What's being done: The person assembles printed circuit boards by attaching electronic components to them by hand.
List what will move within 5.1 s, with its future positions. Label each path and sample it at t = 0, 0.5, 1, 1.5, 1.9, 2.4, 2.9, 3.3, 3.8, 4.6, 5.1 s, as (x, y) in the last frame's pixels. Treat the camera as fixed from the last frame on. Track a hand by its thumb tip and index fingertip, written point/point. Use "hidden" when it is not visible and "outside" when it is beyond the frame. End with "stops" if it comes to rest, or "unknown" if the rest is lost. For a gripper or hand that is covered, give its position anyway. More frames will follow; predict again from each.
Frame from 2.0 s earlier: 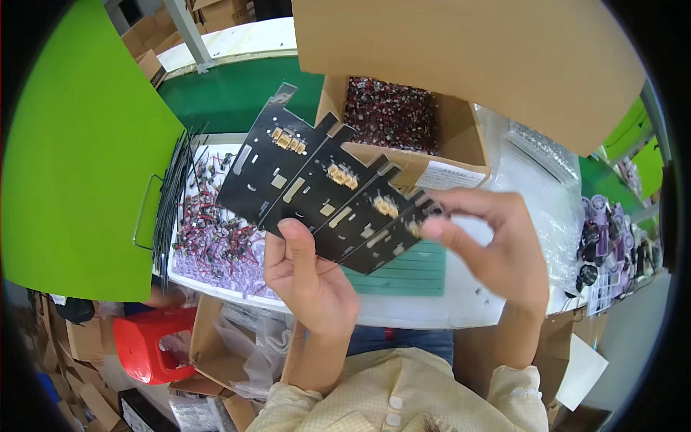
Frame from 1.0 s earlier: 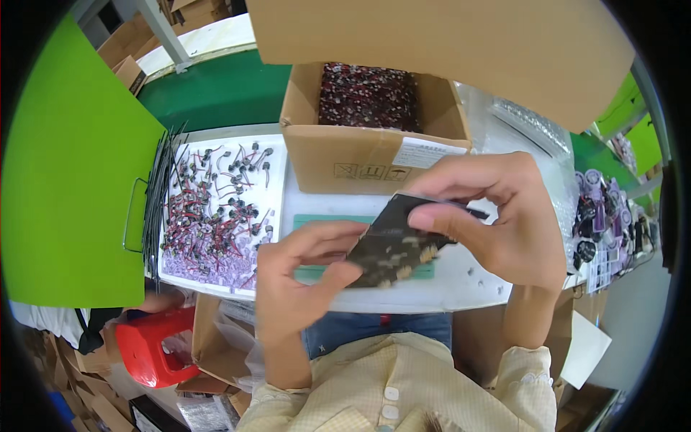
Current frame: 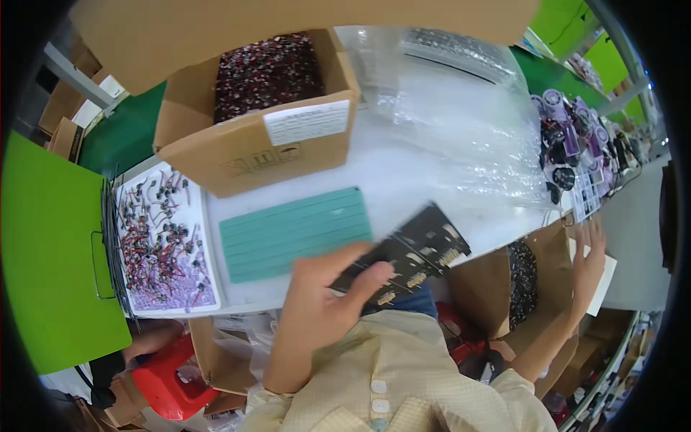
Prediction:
black four-board circuit panel: (405, 259) (452, 281) (499, 271) (458, 269) (523, 280) (546, 273) hidden hidden hidden hidden hidden
large black circuit board panel: hidden hidden hidden hidden hidden hidden hidden hidden (441, 59) (511, 205) (422, 240)
bubble-wrapped stack of circuit panels: (459, 52) (459, 52) (459, 52) (459, 52) (459, 52) (459, 52) (459, 52) (435, 58) (512, 14) (455, 92) (441, 67)
clear bubble wrap sheet: (464, 146) (464, 146) (464, 146) (464, 146) (464, 146) (464, 146) (464, 146) (464, 146) (540, 136) (455, 127) (451, 114)
left hand: (386, 267)/(386, 245) (456, 268)/(449, 266) (483, 286)/(495, 252) (447, 248)/(459, 246) (508, 284)/(521, 268) (528, 272)/(537, 227) (415, 89)/(388, 88) (418, 105)/(399, 88) (419, 54)/(389, 38) (439, 213)/(446, 210) (350, 267)/(360, 247)
right hand: (578, 227)/(590, 216) (494, 265)/(490, 240) (487, 287)/(489, 240) (600, 279)/(600, 275) (578, 264)/(589, 246) (565, 278)/(558, 277) (472, 81)/(471, 31) (457, 67)/(450, 39) outside (470, 84)/(463, 59) (473, 250)/(456, 200)

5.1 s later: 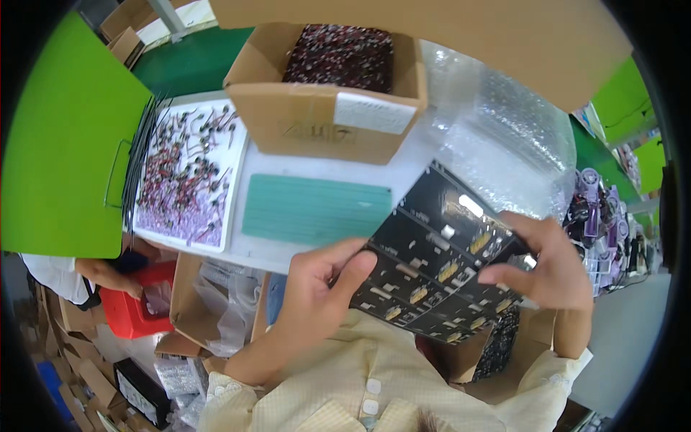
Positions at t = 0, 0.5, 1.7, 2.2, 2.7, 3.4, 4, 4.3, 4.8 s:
large black circuit board panel: (443, 259) (287, 173) (326, 199) (457, 137) (443, 162) (546, 197) (377, 236) (356, 205) (360, 212)
thin black panel edge strip: hidden hidden hidden (309, 148) (318, 171) (331, 203) (336, 165) (340, 146) (318, 130)
left hand: (372, 258)/(385, 245) (308, 253)/(308, 221) (282, 235)/(259, 215) (316, 238)/(316, 231) (290, 240)/(293, 243) (310, 256)/(304, 255) (356, 233)/(350, 230) (343, 192)/(337, 187) (327, 189)/(325, 189)
right hand: (482, 284)/(482, 236) (339, 182)/(345, 165) (398, 241)/(374, 208) (577, 154)/(556, 118) (552, 188)/(535, 155) (581, 265)/(584, 240) (461, 256)/(484, 206) (366, 221)/(366, 189) (417, 178)/(417, 156)

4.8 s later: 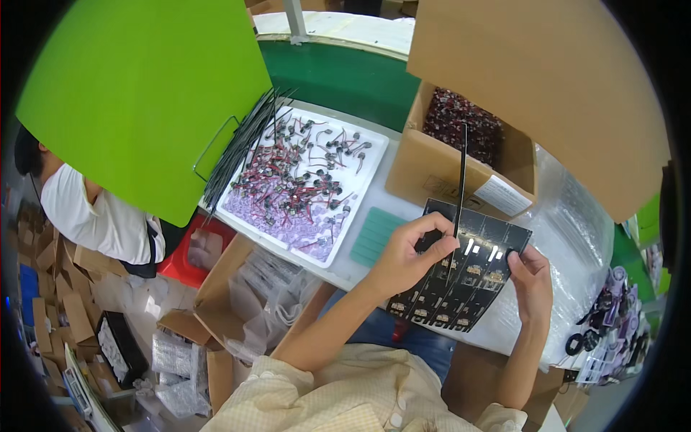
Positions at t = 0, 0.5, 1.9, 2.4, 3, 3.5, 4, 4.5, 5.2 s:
large black circuit board panel: (464, 268) (474, 259) (443, 228) (444, 231) (405, 293) (474, 241) (497, 241) (497, 254) (501, 244)
thin black panel edge strip: (461, 194) (210, 114) hidden hidden hidden hidden hidden hidden hidden
thin black panel edge strip: hidden hidden hidden hidden hidden hidden (425, 198) (448, 194) (441, 218)
left hand: (456, 243)/(451, 243) (197, 143)/(192, 144) (386, 201)/(393, 173) (381, 207)/(389, 181) (342, 224)/(388, 226) (374, 235)/(397, 218) (419, 223)/(403, 230) (432, 247)/(415, 256) (426, 263)/(410, 263)
right hand: (509, 251)/(510, 233) (539, 259)/(534, 234) (504, 262)/(505, 264) (502, 266)/(534, 203) (394, 315)/(391, 284) (513, 274)/(508, 254) (526, 284)/(530, 270) (527, 293)/(528, 278) (537, 266)/(538, 247)

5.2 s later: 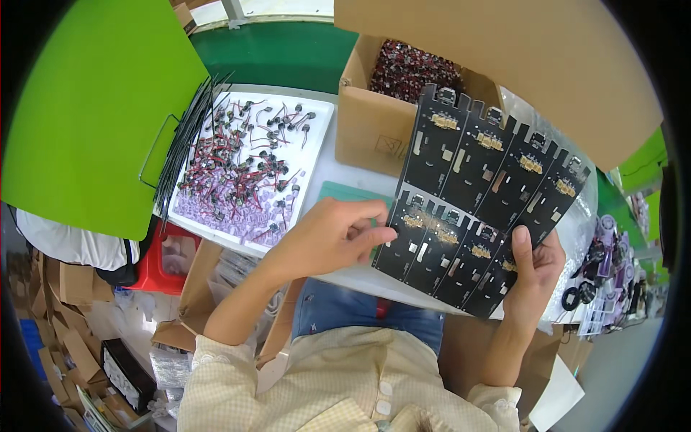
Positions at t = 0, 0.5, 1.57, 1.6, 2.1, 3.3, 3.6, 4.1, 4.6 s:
large black circuit board panel: (475, 205) (475, 217) (411, 196) (410, 195) (421, 197) (424, 210) (432, 210) (433, 216) (411, 253)
black four-board circuit panel: hidden hidden hidden hidden (553, 129) (538, 241) stops
thin black panel edge strip: (399, 184) (398, 204) (345, 210) (344, 218) (308, 228) (374, 230) (380, 224) (380, 225) (369, 233)
left hand: (391, 236)/(373, 239) (392, 258)/(372, 267) (373, 264)/(359, 255) (374, 266)/(358, 252) (390, 222)/(379, 203) (367, 242)/(375, 187) (367, 241)/(376, 194) (365, 240)/(375, 192) (353, 248)/(379, 193)
right hand: (521, 226)/(520, 204) (524, 232)/(524, 213) (463, 181)/(460, 166) (456, 180)/(455, 167) (597, 184)/(600, 156) (441, 215)/(439, 185) (448, 219)/(449, 192) (449, 226)/(453, 201) (438, 272)/(429, 250)

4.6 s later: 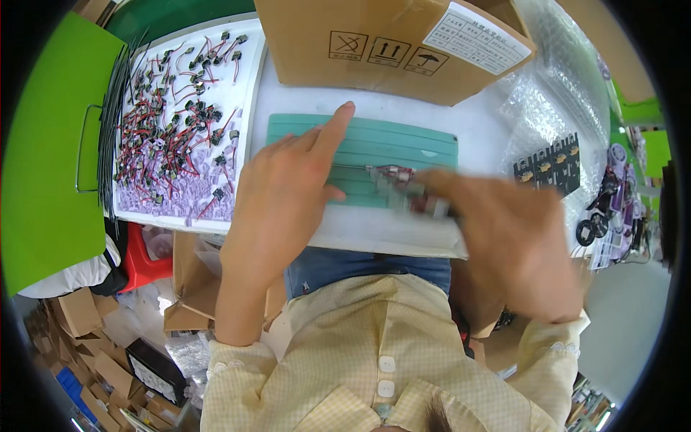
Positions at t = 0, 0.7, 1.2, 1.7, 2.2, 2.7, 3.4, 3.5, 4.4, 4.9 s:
large black circuit board panel: (416, 192) (524, 249) (460, 156) (404, 203) (391, 183) (359, 91) (362, 89) (367, 79) (408, 106) (387, 82)
thin black panel edge strip: (351, 166) (378, 148) hidden hidden hidden hidden hidden hidden hidden hidden
small component with red wires: hidden hidden hidden hidden hidden outside outside outside (431, 5) outside
left hand: (332, 188)/(356, 110) (305, 166)/(326, 157) (144, 160)/(121, 95) (398, 231)/(360, 166) (403, 237)/(351, 151) (388, 173)/(265, 66) (417, 172)/(297, 65) (426, 150)/(308, 45) (441, 190)/(362, 67) (437, 161)/(350, 53)
right hand: (456, 218)/(442, 188) (544, 314)/(558, 293) (540, 180)/(528, 143) (528, 203)/(538, 173) (533, 184)/(544, 171) (585, 47)/(585, 7) (505, 93)/(499, 70) (496, 77)/(495, 59) (493, 106)/(483, 68) outside

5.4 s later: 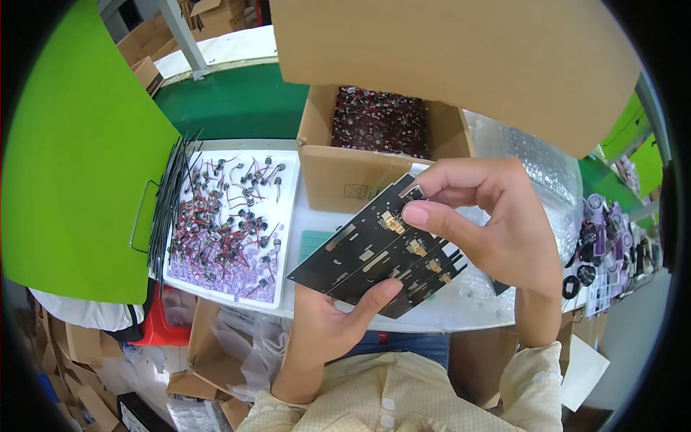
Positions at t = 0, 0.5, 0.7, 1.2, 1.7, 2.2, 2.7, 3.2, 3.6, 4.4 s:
large black circuit board panel: (378, 248) (369, 240) (380, 262) (384, 270) (452, 321) (505, 332) (504, 342) (471, 318) (475, 312) (583, 338)
black four-board circuit panel: (501, 283) (501, 283) (501, 283) (501, 283) (501, 283) (501, 283) (501, 283) (501, 283) (501, 283) (556, 258)
small component with red wires: (412, 194) (409, 122) hidden hidden hidden hidden hidden hidden hidden hidden
left hand: (398, 282)/(384, 244) (388, 263)/(374, 233) (390, 279)/(386, 257) (368, 267)/(365, 272) (443, 321)/(439, 295) (498, 328)/(508, 304) (492, 343)/(513, 319) (463, 313)/(461, 304) (472, 300)/(468, 298) (508, 255)/(503, 236)
right hand: (410, 220)/(404, 205) (410, 133)/(406, 120) (423, 146)/(412, 102) (419, 236)/(413, 223) (597, 327)/(603, 324) (517, 336)/(522, 317) (567, 347)/(577, 333) (489, 331)/(501, 310) (564, 331)/(573, 317) (586, 344)/(596, 340)

